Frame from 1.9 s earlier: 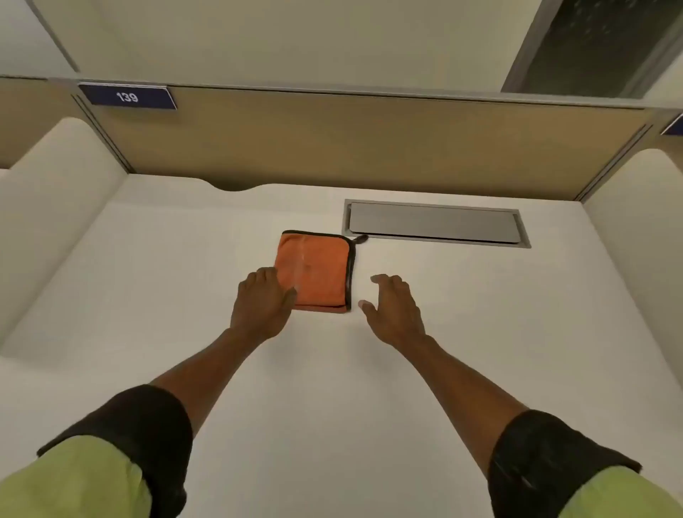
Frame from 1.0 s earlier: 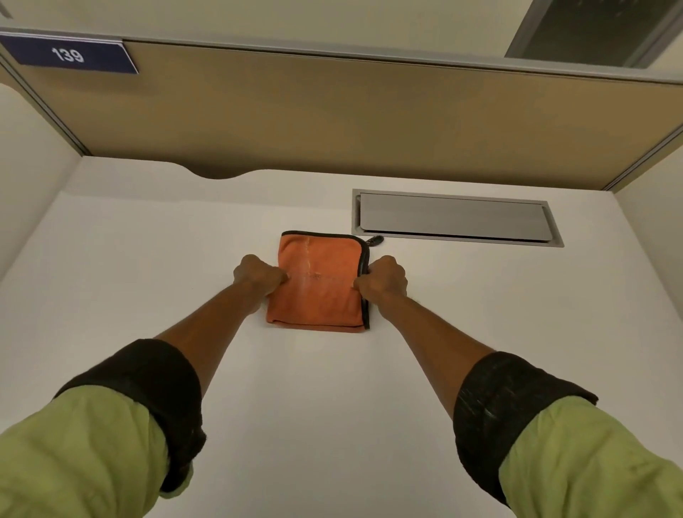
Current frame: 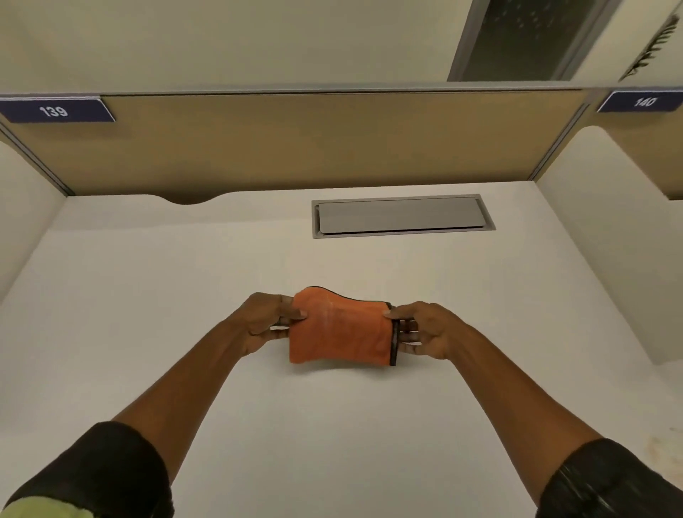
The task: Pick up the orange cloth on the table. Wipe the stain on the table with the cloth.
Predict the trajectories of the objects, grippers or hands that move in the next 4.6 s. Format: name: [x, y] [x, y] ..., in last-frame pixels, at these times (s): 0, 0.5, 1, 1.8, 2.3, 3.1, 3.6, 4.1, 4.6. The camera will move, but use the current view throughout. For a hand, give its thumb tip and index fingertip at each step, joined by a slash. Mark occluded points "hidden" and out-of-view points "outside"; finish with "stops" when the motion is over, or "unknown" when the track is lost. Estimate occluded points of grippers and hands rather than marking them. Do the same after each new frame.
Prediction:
orange cloth with black trim: [341, 330] [445, 341] [540, 408] [583, 480] [589, 480] [598, 500] outside outside outside
left hand: [304, 318]/[303, 312] [388, 340]/[385, 321] [448, 369]/[458, 360] [546, 423]/[546, 382] [546, 433]/[511, 376] [506, 453]/[495, 402] [503, 452]/[494, 402] [546, 465]/[522, 412] [544, 461]/[521, 411]
right hand: [381, 319]/[385, 316] [501, 352]/[503, 330] [617, 393]/[628, 383] outside [596, 513]/[608, 473] [574, 517]/[575, 457] outside/[596, 475] outside/[611, 484] outside/[613, 487]

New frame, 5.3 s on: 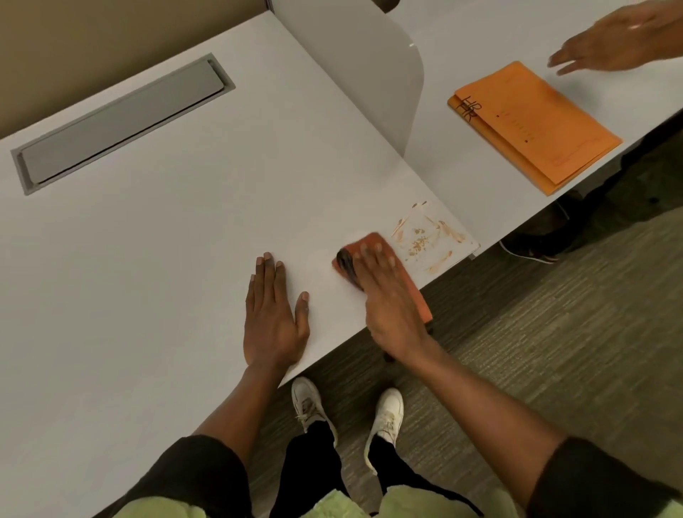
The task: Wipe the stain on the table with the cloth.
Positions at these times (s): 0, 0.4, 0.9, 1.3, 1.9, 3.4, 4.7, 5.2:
orange cloth with black trim: [382, 283] [379, 297] [364, 294] [382, 254] [379, 243] [399, 243] [415, 283] [413, 282]
right hand: [379, 297]/[363, 249] [376, 318]/[355, 268] [353, 311]/[344, 258] [359, 256]/[375, 212] [355, 236]/[380, 202] [371, 240]/[394, 205] [404, 298]/[400, 252] [396, 291]/[401, 247]

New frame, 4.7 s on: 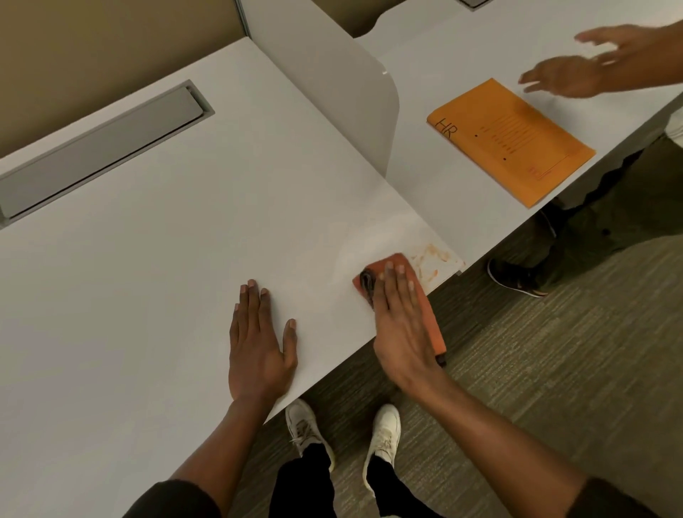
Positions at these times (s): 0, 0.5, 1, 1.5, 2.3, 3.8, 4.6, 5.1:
orange cloth with black trim: [402, 305] [400, 304] [399, 302] [384, 308] [411, 249] [424, 301] [448, 285] [450, 274]
right hand: [392, 321]/[386, 274] [383, 314]/[386, 269] [387, 313]/[384, 267] [367, 317]/[367, 270] [396, 256]/[397, 214] [411, 310]/[412, 265] [431, 296]/[440, 246] [435, 295]/[436, 241]

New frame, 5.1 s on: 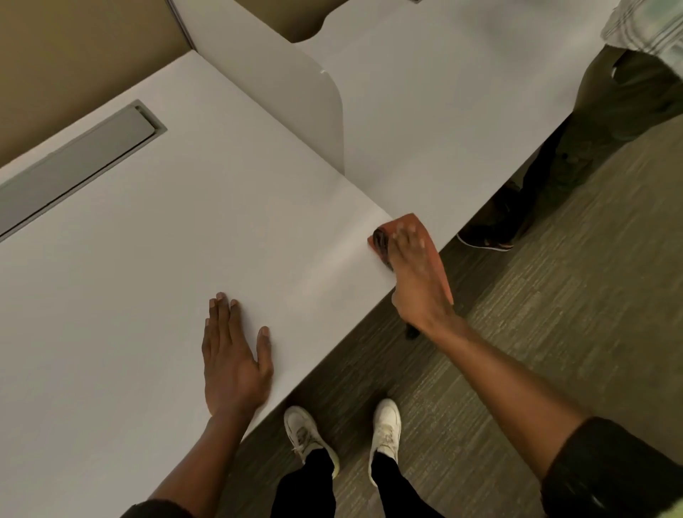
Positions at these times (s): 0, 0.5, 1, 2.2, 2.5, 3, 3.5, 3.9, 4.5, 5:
orange cloth with black trim: [415, 262] [403, 255] [407, 264] [342, 243] [348, 226] [348, 210] [377, 265] [382, 246] [406, 287] [342, 339]
left hand: [260, 328]/[229, 301] [260, 328]/[230, 301] [260, 327]/[229, 300] [259, 328]/[228, 301] [258, 328]/[227, 301] [259, 329]/[228, 301] [259, 328]/[228, 300] [260, 328]/[229, 301] [261, 328]/[230, 301] [285, 306]/[261, 282]
right hand: [403, 284]/[397, 231] [393, 271]/[382, 223] [408, 283]/[382, 241] [335, 250]/[309, 219] [333, 237]/[322, 195] [338, 217]/[320, 180] [365, 277]/[356, 232] [364, 255]/[359, 210] [404, 312]/[383, 262] [327, 368]/[348, 328]

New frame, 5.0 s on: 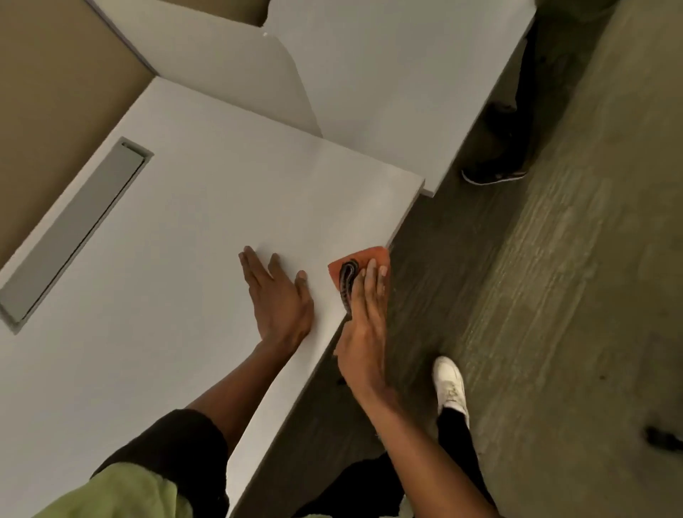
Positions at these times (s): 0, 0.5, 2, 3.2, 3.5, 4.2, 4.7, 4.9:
orange cloth with black trim: [359, 284] [391, 235] [405, 225] [480, 234] [504, 174] [452, 180] [389, 143] [399, 160]
left hand: [298, 272]/[271, 257] [320, 251]/[298, 226] [322, 251]/[303, 226] [378, 192]/[344, 196] [386, 167]/[353, 174] [379, 178]/[355, 181] [379, 179]/[354, 182] [376, 183]/[354, 183]
right hand: [354, 316]/[361, 272] [385, 252]/[407, 212] [404, 240]/[422, 200] [472, 229]/[470, 201] [498, 178]/[495, 139] [463, 187]/[435, 156] [399, 135]/[374, 122] [402, 155]/[377, 138]

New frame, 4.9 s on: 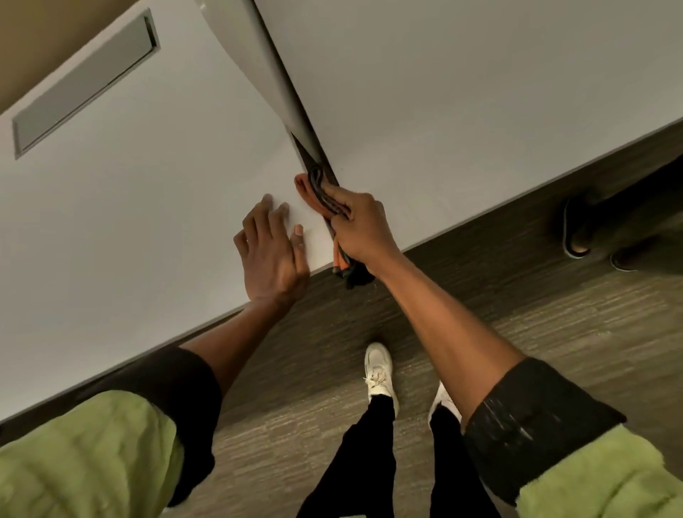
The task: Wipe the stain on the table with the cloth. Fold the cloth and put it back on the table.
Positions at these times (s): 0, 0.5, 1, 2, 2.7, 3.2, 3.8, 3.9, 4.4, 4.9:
orange cloth with black trim: [333, 219] [332, 235] [337, 259] [354, 280] [369, 247] [395, 312] [321, 318] [281, 338] [104, 367] [18, 313]
left hand: [296, 228]/[283, 210] [298, 235]/[284, 211] [298, 239]/[283, 213] [299, 234]/[285, 212] [300, 225]/[285, 210] [300, 226]/[284, 211] [252, 297]/[294, 301] [207, 313]/[255, 316] [83, 359]/[76, 349] outside
right hand: [337, 216]/[327, 180] [338, 233]/[327, 196] [350, 267]/[333, 224] [360, 279]/[349, 239] [355, 276]/[328, 231] [404, 304]/[394, 265] [349, 320]/[310, 276] [312, 345]/[259, 300] [101, 378]/[108, 333] [45, 241]/[42, 227]

